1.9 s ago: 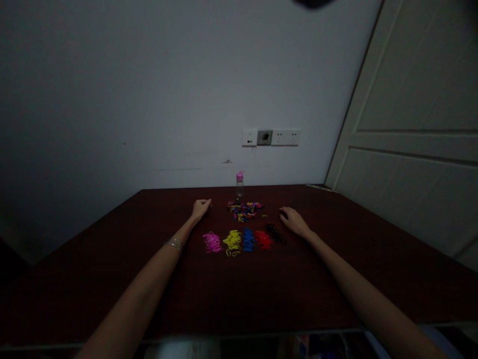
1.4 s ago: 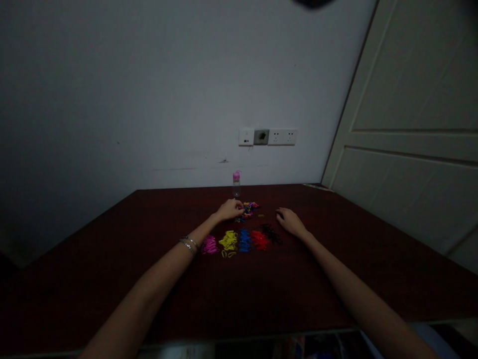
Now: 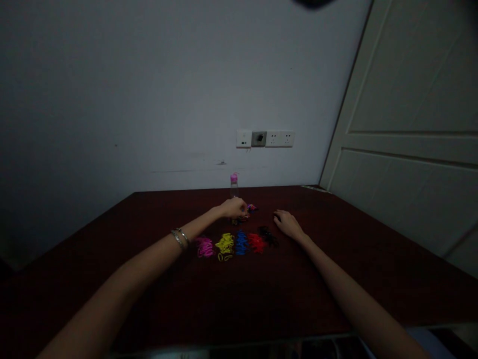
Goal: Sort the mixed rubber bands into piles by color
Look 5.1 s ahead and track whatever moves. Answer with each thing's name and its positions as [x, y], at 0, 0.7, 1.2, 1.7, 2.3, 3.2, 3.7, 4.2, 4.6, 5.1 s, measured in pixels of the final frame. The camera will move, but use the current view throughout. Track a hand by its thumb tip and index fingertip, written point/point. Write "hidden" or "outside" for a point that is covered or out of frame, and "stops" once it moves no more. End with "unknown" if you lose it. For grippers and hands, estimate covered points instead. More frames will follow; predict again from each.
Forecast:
yellow rubber band: [246, 213] [226, 233] hidden hidden hidden hidden hidden hidden hidden hidden
blue rubber band: hidden hidden hidden hidden [255, 214] [240, 222] [243, 230] [238, 236] stops
left hand: [244, 215]/[244, 216] [222, 235]/[225, 237] [214, 203]/[213, 204] [190, 200]/[193, 202] [190, 202]/[193, 202] [192, 202]/[195, 203] stops
right hand: [275, 217]/[273, 214] [276, 217]/[274, 213] [276, 217]/[274, 214] [276, 218]/[274, 214] [258, 216]/[255, 215] [243, 221]/[241, 223] [246, 230]/[244, 231] [246, 231]/[236, 237] stops

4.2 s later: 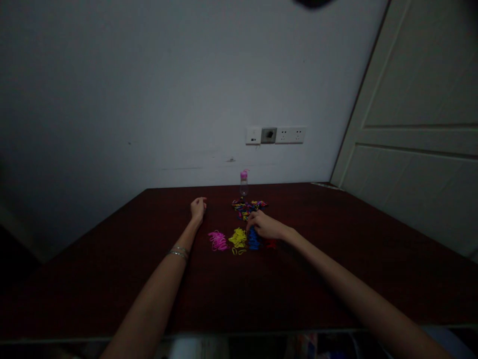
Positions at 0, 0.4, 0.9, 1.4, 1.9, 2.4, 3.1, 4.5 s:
left hand: [202, 198]/[206, 199] [202, 199]/[206, 200] [203, 198]/[206, 200] [214, 202]/[215, 205] [235, 217]/[238, 216] [234, 216]/[237, 216] [237, 216]/[240, 218] [214, 199]/[215, 205]
right hand: [257, 227]/[246, 232] [259, 230]/[246, 235] [259, 228]/[246, 233] [281, 214]/[273, 212] [287, 215]/[280, 211] stops

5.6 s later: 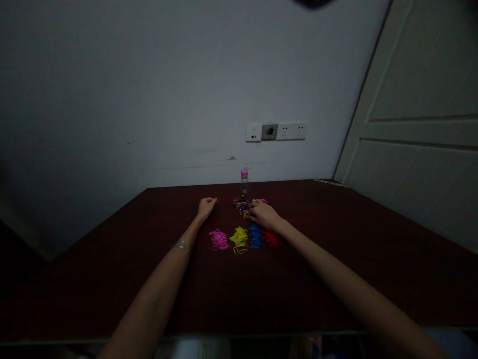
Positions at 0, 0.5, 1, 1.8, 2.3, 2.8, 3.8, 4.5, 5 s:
yellow rubber band: [249, 212] [252, 212] [240, 222] hidden hidden hidden hidden hidden hidden
left hand: [216, 199]/[217, 204] [217, 199]/[217, 204] [217, 199]/[218, 204] [224, 207]/[224, 208] [242, 215]/[241, 214] [238, 212]/[239, 214] stops
right hand: [250, 216]/[251, 217] [255, 212]/[254, 213] [244, 223]/[243, 223] [283, 210]/[277, 204] [287, 212]/[282, 207] stops

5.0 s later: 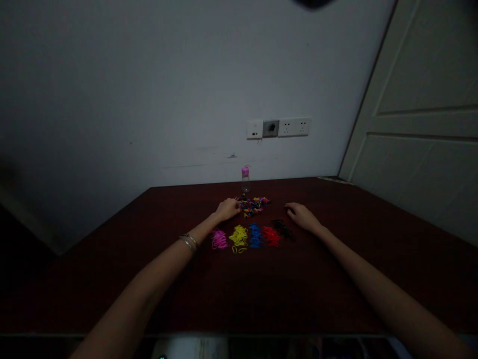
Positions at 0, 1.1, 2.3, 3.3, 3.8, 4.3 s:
pink rubber band: [240, 209] [233, 207] [224, 222] hidden hidden hidden
left hand: [239, 210]/[239, 211] [231, 207]/[233, 209] [222, 221]/[224, 223] [215, 198]/[215, 199] stops

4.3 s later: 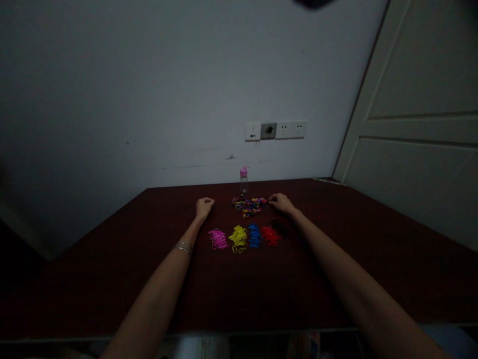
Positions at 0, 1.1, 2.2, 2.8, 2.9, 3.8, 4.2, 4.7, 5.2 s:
black rubber band: [270, 202] [271, 204] [280, 221] hidden hidden hidden hidden hidden hidden
black rubber band: hidden hidden hidden [230, 205] [230, 205] [231, 205] [233, 202] [265, 212] [278, 227]
left hand: [213, 201]/[214, 202] [213, 200]/[213, 201] [213, 202]/[214, 203] [230, 206]/[232, 205] [229, 207]/[232, 205] [229, 206]/[231, 207] [232, 199]/[233, 201] [263, 211]/[265, 213] [275, 226]/[278, 228]
right hand: [270, 203]/[268, 202] [272, 204]/[271, 205] [280, 219]/[280, 219] [281, 214]/[281, 215] stops

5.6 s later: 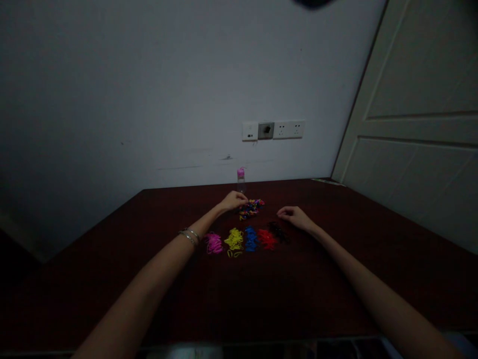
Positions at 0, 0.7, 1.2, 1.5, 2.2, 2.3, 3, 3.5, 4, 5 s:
black rubber band: hidden hidden [259, 207] [259, 206] [261, 204] [262, 204] [275, 214] [277, 225] hidden hidden
left hand: [248, 203]/[248, 205] [205, 198]/[207, 202] [206, 199]/[208, 204] [206, 200]/[209, 204] [206, 201]/[209, 205] [206, 201]/[209, 205] [206, 202]/[209, 205] [207, 202]/[209, 206] [221, 207]/[221, 208] [231, 204]/[233, 204]
right hand: [279, 216]/[277, 216] [274, 212]/[272, 210] [260, 207]/[260, 202] [260, 207]/[258, 202] [262, 204]/[260, 198] [262, 203]/[260, 197] [275, 213]/[272, 206] [278, 224]/[274, 217] [281, 218]/[279, 214] [281, 218]/[278, 215]

